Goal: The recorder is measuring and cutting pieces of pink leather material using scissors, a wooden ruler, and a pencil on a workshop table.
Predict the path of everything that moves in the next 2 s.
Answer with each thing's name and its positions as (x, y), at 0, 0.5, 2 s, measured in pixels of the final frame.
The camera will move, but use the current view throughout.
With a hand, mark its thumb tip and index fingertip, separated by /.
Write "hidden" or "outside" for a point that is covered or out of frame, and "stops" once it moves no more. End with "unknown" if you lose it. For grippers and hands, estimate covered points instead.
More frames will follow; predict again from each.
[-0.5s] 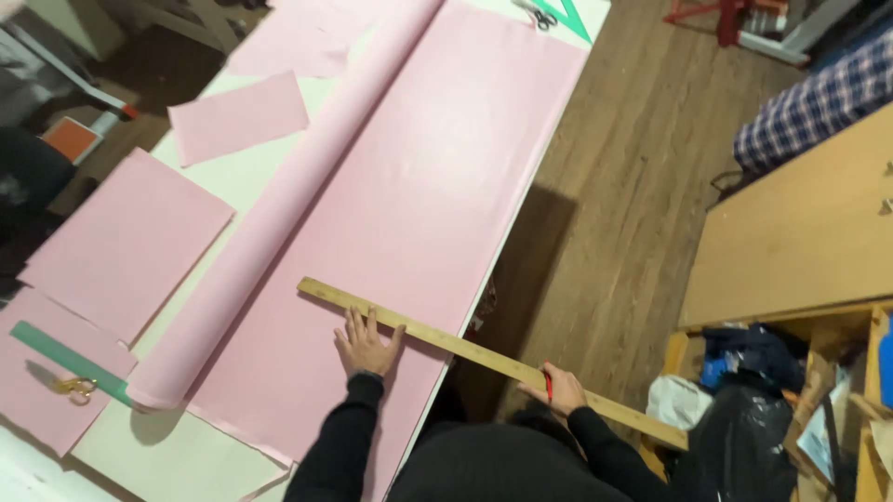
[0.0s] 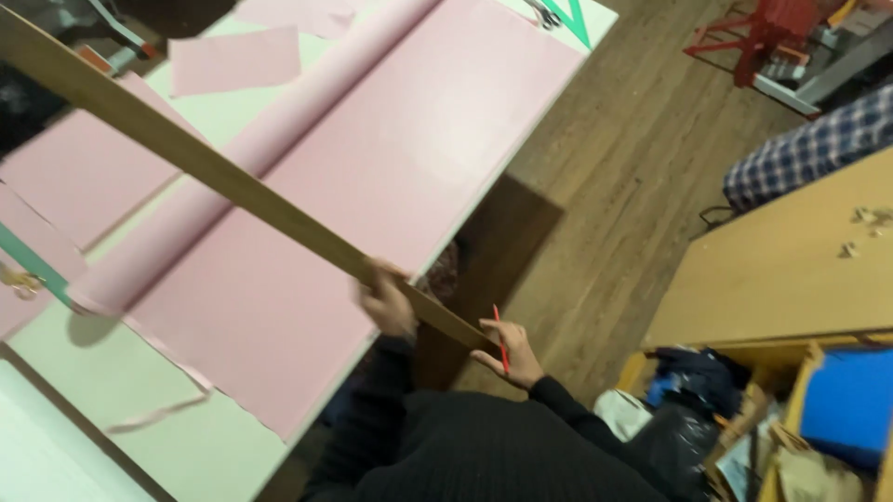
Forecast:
long wooden ruler: (244, 191) (290, 188) (388, 281)
red pencil: (501, 340) (604, 276) (394, 219)
left hand: (372, 261)/(387, 268) (360, 304)/(347, 321) (422, 287)/(399, 297)
right hand: (476, 355)/(485, 324) (580, 279)/(586, 265) (382, 226)/(385, 222)

